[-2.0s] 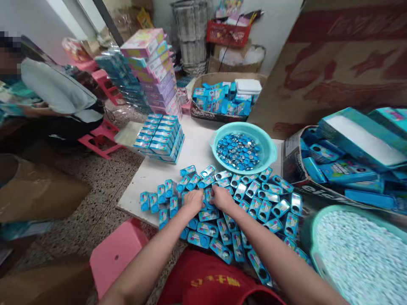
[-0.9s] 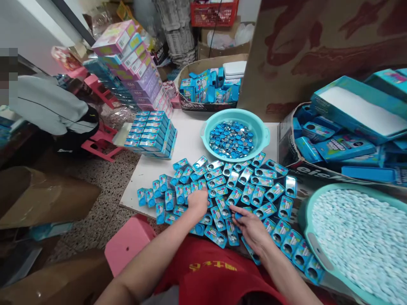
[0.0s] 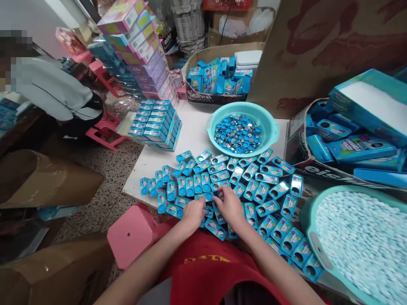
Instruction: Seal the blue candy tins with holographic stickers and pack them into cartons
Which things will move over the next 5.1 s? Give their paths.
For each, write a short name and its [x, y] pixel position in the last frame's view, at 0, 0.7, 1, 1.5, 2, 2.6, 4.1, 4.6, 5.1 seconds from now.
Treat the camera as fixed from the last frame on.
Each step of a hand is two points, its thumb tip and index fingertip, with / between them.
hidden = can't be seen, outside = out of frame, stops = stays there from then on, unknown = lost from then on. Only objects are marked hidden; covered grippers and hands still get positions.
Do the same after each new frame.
handful of blue metal caps: hidden hidden hidden [249, 141] [227, 200] [239, 191] [240, 192] [228, 203] [241, 203]
left hand: [204, 211]/[203, 206] [203, 209]/[205, 203] [202, 210]/[204, 202] [202, 210]/[205, 205] [227, 194]/[220, 194] [212, 169]/[210, 157] unknown
right hand: [214, 198]/[216, 193] [220, 165]/[222, 161] [222, 149]/[227, 147] [248, 124]/[243, 133] [225, 186]/[220, 183] [242, 179]/[237, 179] [238, 178]/[234, 179] [223, 193]/[222, 190] [235, 190]/[236, 188]

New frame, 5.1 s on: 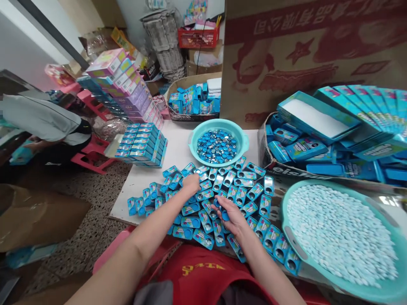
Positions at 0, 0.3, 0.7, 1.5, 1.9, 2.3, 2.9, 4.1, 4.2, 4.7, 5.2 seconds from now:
handful of blue metal caps: [221, 209] [216, 210] [214, 215] [218, 210] [222, 216] [227, 222] [226, 237] hidden hidden [236, 250] [243, 241]
left hand: [198, 189]/[198, 180] [215, 203]/[212, 197] [207, 204]/[211, 203] [199, 195]/[199, 189] [200, 195]/[199, 190] [217, 209]/[218, 204] [217, 221]/[218, 224] [208, 224]/[209, 211] [211, 223]/[211, 214] [232, 237]/[234, 233] [229, 222]/[230, 223]
right hand: [214, 198]/[216, 196] [209, 194]/[211, 198] [206, 197]/[206, 199] [215, 212]/[216, 212] [214, 212]/[213, 205] [222, 205]/[219, 206] [216, 219]/[216, 223] [223, 237]/[223, 228] [221, 228]/[223, 227] [230, 218]/[225, 223] [238, 213]/[231, 216]

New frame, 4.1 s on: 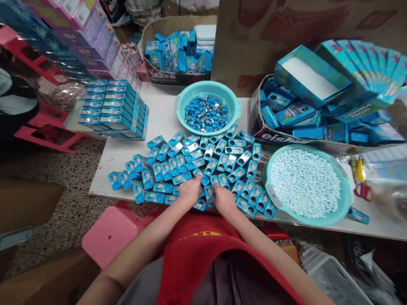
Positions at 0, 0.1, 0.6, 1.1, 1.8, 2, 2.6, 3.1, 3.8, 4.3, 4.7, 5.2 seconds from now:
handful of blue metal caps: hidden hidden [227, 207] [233, 200] [247, 218] [247, 212] hidden hidden hidden hidden hidden hidden
left hand: [199, 190]/[199, 179] [202, 188]/[201, 181] [224, 197]/[225, 194] [221, 185]/[222, 186] [197, 202]/[195, 191] [197, 201]/[195, 189] [198, 201]/[197, 190] [199, 201]/[197, 194] [215, 189]/[220, 187] [215, 184]/[216, 177] stops
right hand: [213, 199]/[213, 192] [212, 192]/[214, 191] [222, 181]/[217, 187] [229, 176]/[222, 179] [238, 214]/[241, 214] [234, 208]/[241, 211] [232, 209]/[236, 210] [232, 207]/[234, 205] [246, 188]/[242, 188] [239, 165]/[238, 165] [214, 124]/[217, 117] [200, 133]/[203, 124]

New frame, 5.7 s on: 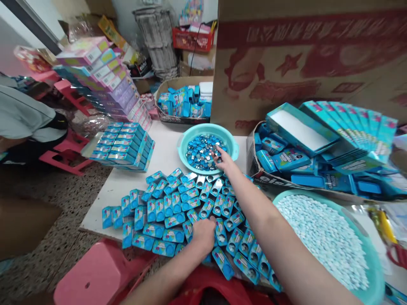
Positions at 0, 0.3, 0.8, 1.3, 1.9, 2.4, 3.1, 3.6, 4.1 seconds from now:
handful of blue metal caps: [218, 158] [214, 174] [195, 246] [217, 247] [229, 242] [223, 243] [233, 236] [254, 260] [271, 272]
left hand: [208, 234]/[212, 221] [213, 228]/[210, 223] [196, 237]/[194, 231] [200, 211]/[201, 211] [207, 212]/[207, 203] [202, 206]/[205, 205] [203, 193]/[204, 187] [243, 217]/[245, 213] [242, 203]/[243, 203]
right hand: [214, 143]/[214, 148] [213, 157]/[212, 166] [194, 224]/[191, 230] [215, 231]/[213, 228] [229, 226]/[224, 227] [219, 226]/[217, 226] [234, 224]/[226, 222] [257, 243]/[246, 240] [275, 258]/[264, 250]

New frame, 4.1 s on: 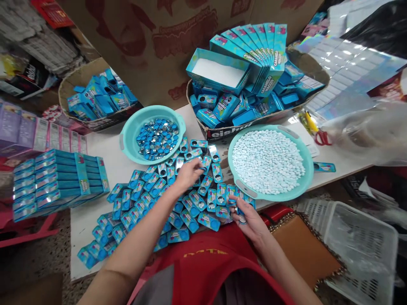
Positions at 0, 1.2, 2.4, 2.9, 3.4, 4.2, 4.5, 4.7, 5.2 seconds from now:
handful of blue metal caps: [237, 211] [215, 199] [218, 197] [225, 208] [229, 208] [235, 208] hidden hidden hidden
left hand: [201, 171]/[201, 171] [212, 197]/[210, 192] [205, 183]/[201, 178] [202, 189]/[202, 180] [203, 188]/[202, 178] [212, 199]/[209, 199] [199, 203]/[198, 197] [201, 203]/[198, 196] [225, 211]/[218, 210]
right hand: [236, 200]/[230, 197] [210, 195]/[211, 192] [211, 190]/[211, 189] [220, 198]/[218, 197] [214, 202]/[214, 192] [234, 196]/[235, 194] [237, 209]/[238, 207] [237, 209]/[237, 210] [221, 217]/[225, 214]

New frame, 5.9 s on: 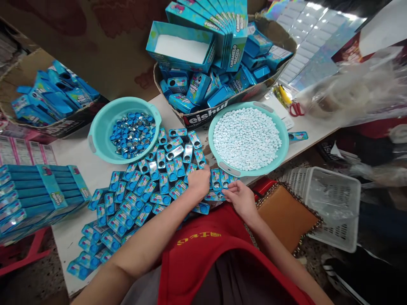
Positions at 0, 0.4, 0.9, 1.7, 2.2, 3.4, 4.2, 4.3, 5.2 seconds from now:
handful of blue metal caps: hidden hidden hidden [165, 173] [167, 194] [241, 224] hidden hidden [249, 207]
left hand: [205, 179]/[206, 168] [207, 183]/[207, 174] [145, 152]/[138, 147] [167, 179]/[172, 168] [168, 198]/[173, 190] [210, 201]/[211, 200] [218, 197]/[214, 185] [219, 196]/[214, 185] [244, 200]/[245, 192]
right hand: [220, 188]/[227, 187] [216, 184]/[220, 181] [217, 183]/[218, 182] [170, 161]/[165, 165] [169, 178]/[168, 183] [236, 221]/[236, 217] [234, 185]/[242, 185] [231, 183]/[241, 184] [248, 196]/[241, 194]

